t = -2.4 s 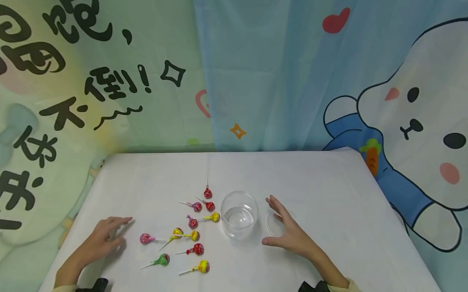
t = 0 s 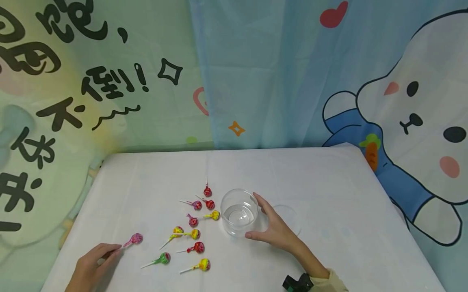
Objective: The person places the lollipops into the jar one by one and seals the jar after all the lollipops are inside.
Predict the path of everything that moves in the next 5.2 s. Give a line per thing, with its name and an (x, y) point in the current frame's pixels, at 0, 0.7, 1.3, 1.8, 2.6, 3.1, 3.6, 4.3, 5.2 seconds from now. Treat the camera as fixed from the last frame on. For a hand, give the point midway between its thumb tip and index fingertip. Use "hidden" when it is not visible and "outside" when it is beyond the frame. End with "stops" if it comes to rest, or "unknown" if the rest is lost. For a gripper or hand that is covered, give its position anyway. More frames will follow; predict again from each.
pink lollipop: (136, 238) (138, 239) (142, 225) (186, 209) (226, 203) (234, 199) (239, 219) stops
left hand: (134, 246) (136, 240) (142, 226) (184, 208) (224, 201) (234, 197) (219, 192) (185, 199) (193, 200)

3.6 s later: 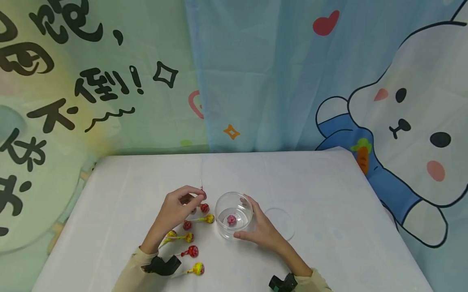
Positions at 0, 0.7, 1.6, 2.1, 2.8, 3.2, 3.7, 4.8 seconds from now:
pink lollipop: (193, 210) (193, 210) (191, 209) (192, 209) (184, 196) (193, 192) (217, 203) (231, 209)
left hand: (214, 195) (180, 202) (188, 203) (189, 203) (183, 191) (189, 188) (210, 197) (207, 202)

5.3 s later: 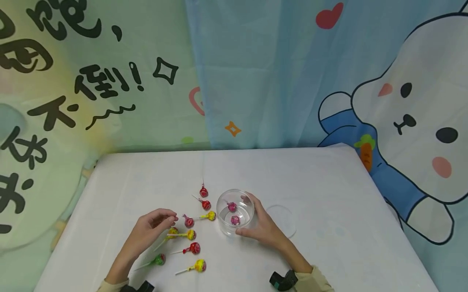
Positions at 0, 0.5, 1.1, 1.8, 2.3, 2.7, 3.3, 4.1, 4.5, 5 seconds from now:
green lollipop: (159, 260) (159, 260) (159, 260) (159, 260) (159, 259) (161, 257) (152, 249) (210, 216) (229, 209) (235, 211)
left hand: (187, 214) (161, 248) (151, 258) (156, 262) (158, 262) (157, 257) (147, 247) (204, 213) (228, 204) (233, 201)

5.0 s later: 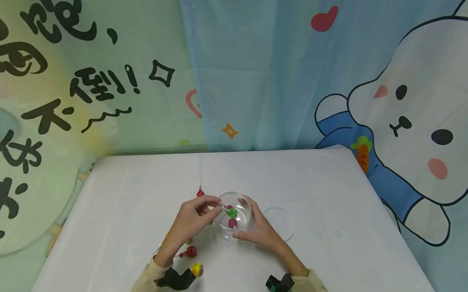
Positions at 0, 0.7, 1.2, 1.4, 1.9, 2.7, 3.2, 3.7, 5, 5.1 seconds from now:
green lollipop: (232, 213) (243, 219) stops
yellow lollipop: (189, 241) (189, 241) (189, 241) (189, 241) (189, 241) (189, 241) (188, 238) (188, 238) (221, 214) (225, 213)
left hand: (230, 203) (168, 223) (160, 238) (159, 243) (164, 240) (183, 234) (190, 235) (192, 235) (220, 212) (224, 212)

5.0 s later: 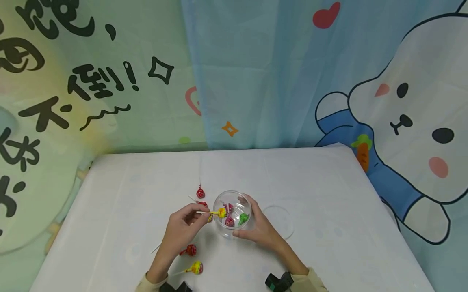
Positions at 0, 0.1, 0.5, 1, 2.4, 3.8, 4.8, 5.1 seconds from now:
yellow lollipop: (197, 268) (197, 268) (197, 268) (197, 268) (197, 268) (190, 249) (221, 213) (235, 212)
left hand: (220, 211) (224, 210) (213, 211) (180, 223) (191, 269) (186, 247) (218, 211) (227, 202)

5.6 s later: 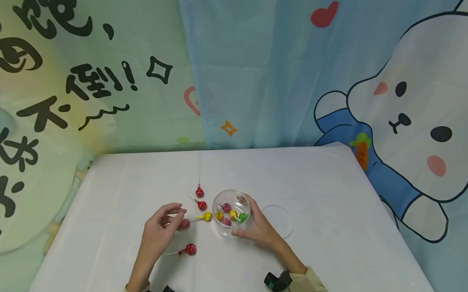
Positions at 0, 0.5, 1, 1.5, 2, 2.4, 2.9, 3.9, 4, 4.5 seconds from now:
left hand: (196, 207) (167, 227) (158, 238) (155, 243) (153, 248) (153, 249) (161, 243) (169, 236) stops

